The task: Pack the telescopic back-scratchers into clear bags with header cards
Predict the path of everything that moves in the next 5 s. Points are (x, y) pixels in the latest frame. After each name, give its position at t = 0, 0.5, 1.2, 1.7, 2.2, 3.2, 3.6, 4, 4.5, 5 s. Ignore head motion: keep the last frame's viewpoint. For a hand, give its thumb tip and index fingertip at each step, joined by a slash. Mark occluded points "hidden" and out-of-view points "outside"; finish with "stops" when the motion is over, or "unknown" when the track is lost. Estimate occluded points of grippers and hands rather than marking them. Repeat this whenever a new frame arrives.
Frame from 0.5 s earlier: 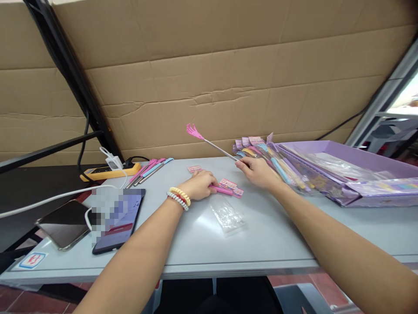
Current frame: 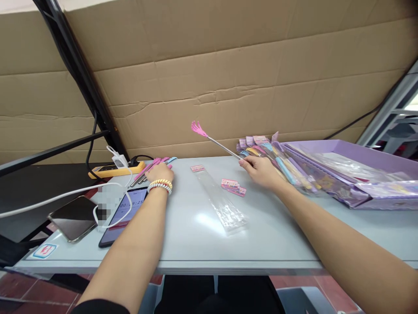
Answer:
pink telescopic back-scratcher: (232, 154) (230, 153) (228, 155) (208, 163) (239, 161) (271, 151) (272, 144) (230, 159) (164, 168) (165, 168)
left hand: (169, 168)/(164, 170) (168, 169)/(162, 169) (186, 156)/(184, 158) (205, 147)/(210, 162) (228, 170)/(225, 185) (172, 158)/(173, 158) (195, 159)/(192, 164) (222, 165)/(221, 171) (173, 170)/(171, 167) (188, 168)/(174, 170)
right hand: (240, 160)/(244, 169) (239, 161)/(244, 170) (238, 163)/(242, 171) (222, 173)/(228, 184) (258, 140)/(258, 149) outside/(408, 145) (377, 108)/(364, 132) (245, 141)/(244, 152) (228, 170)/(227, 167) (227, 172)/(228, 176)

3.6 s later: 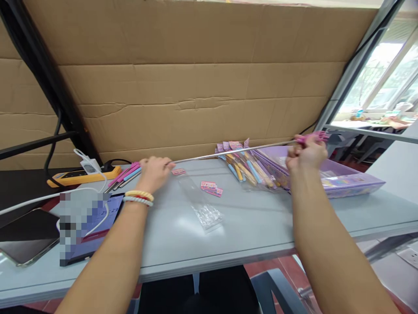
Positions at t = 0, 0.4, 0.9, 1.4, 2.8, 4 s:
pink telescopic back-scratcher: (240, 150) (205, 163) (142, 173) (144, 173) (134, 177) (134, 177)
clear plastic bag: (198, 200) (198, 200) (198, 200) (198, 200) (195, 203) (186, 228)
pink header card: (178, 172) (178, 172) (178, 172) (178, 172) hidden (189, 180)
left hand: (175, 163)/(172, 168) (201, 168)/(200, 174) (153, 175)/(151, 172) (169, 172)/(154, 174) (196, 176)/(193, 172) (187, 183)/(186, 174)
right hand: (311, 124)/(304, 141) (220, 147)/(220, 156) (207, 173)/(206, 170) (206, 175)/(207, 179) (222, 156)/(223, 168) (212, 193)/(213, 188)

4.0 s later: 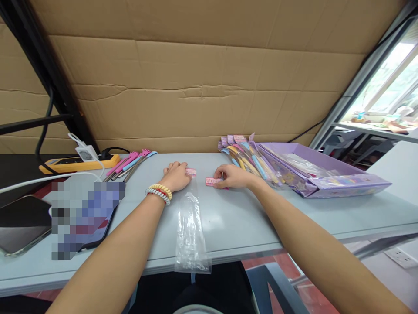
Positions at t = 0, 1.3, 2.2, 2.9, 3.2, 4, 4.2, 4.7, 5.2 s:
clear plastic bag: (191, 222) (194, 238) (191, 241) (199, 222) (198, 227) (209, 138) (270, 115) (318, 144) (309, 167)
small stack of pink header cards: (214, 182) (221, 178) stops
pink header card: (191, 173) (208, 173) (209, 179) (223, 173) hidden hidden hidden hidden hidden
left hand: (189, 175)/(187, 167) (207, 175)/(203, 166) (208, 176)/(209, 161) (200, 173)/(196, 154) (204, 175)/(202, 155) (173, 142)/(162, 140) (184, 147)/(175, 143) (194, 162)/(190, 156) (207, 180)/(206, 171)
right hand: (215, 187)/(216, 182) (214, 169)/(211, 167) (213, 175)/(218, 179) (227, 170)/(228, 173) (218, 159)/(220, 168) (222, 163)/(223, 163) (255, 133)/(256, 135) (344, 140)/(300, 132) (247, 159)/(249, 157)

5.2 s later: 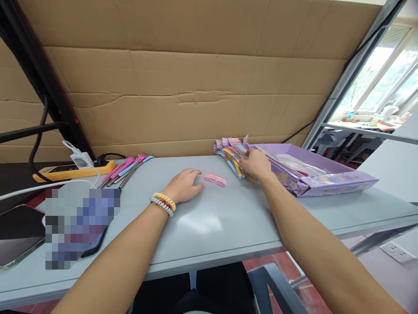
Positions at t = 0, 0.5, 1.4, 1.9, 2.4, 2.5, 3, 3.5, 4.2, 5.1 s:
blue telescopic back-scratcher: hidden hidden (200, 152) (199, 184) (200, 194) (201, 193) (200, 193) (181, 163) (182, 158) (204, 151)
clear plastic bag with pink header: hidden hidden (190, 146) (197, 178) (203, 189) (203, 189) (202, 191) (176, 161) (172, 156) (177, 152)
left hand: (203, 183)/(202, 174) (215, 192)/(212, 179) (207, 167)/(206, 167) (201, 165)/(203, 178) (210, 178)/(206, 190) (210, 178)/(206, 188) (212, 175)/(202, 182) (178, 151)/(176, 160) (173, 150)/(173, 156) (150, 150)/(158, 149)
right hand: (242, 161)/(243, 158) (247, 161)/(250, 160) (210, 164)/(211, 163) (206, 162)/(209, 166) (214, 161)/(218, 150) (215, 160)/(218, 150) (214, 161)/(217, 152) (207, 189)/(209, 188) (206, 176)/(207, 172) (228, 153)/(229, 154)

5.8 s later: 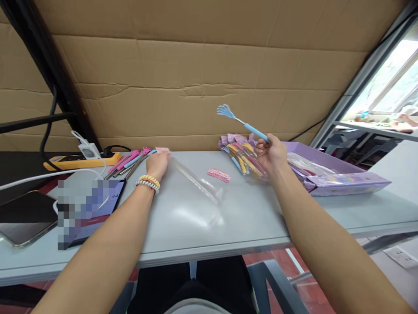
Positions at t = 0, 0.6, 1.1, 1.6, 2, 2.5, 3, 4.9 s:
blue telescopic back-scratcher: (243, 124) (198, 147) (180, 157) (202, 166) (199, 166) (200, 169) (205, 161) (241, 151)
clear plastic bag with pink header: (191, 181) (203, 186) stops
left hand: (169, 156)/(170, 163) (183, 146)/(189, 155) (184, 141)/(183, 148) (204, 164)/(207, 166) (205, 166)/(206, 169) (209, 168)/(206, 173) (205, 164)/(199, 169) (154, 155)/(157, 155)
right hand: (265, 134)/(267, 139) (224, 151)/(228, 154) (214, 160)/(219, 163) (211, 164)/(214, 162) (209, 170)/(216, 164) (211, 161)/(219, 160) (231, 144)/(237, 148) (350, 147)/(335, 150)

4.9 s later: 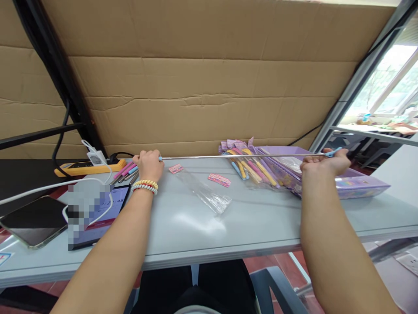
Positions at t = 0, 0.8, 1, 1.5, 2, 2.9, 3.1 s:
blue telescopic back-scratcher: (240, 156) (223, 151) (210, 161) (231, 148) (245, 151) (213, 164) (213, 164)
left hand: (157, 160)/(160, 161) (190, 160)/(186, 165) (199, 164)/(194, 170) (167, 151)/(166, 162) (147, 151)/(148, 159) (208, 168)/(208, 172) (210, 167)/(211, 172)
right hand: (346, 151)/(330, 154) (259, 133)/(252, 143) (227, 151)/(223, 155) (311, 126)/(294, 139) (347, 132)/(323, 143) (214, 160)/(213, 163) (210, 163)/(211, 165)

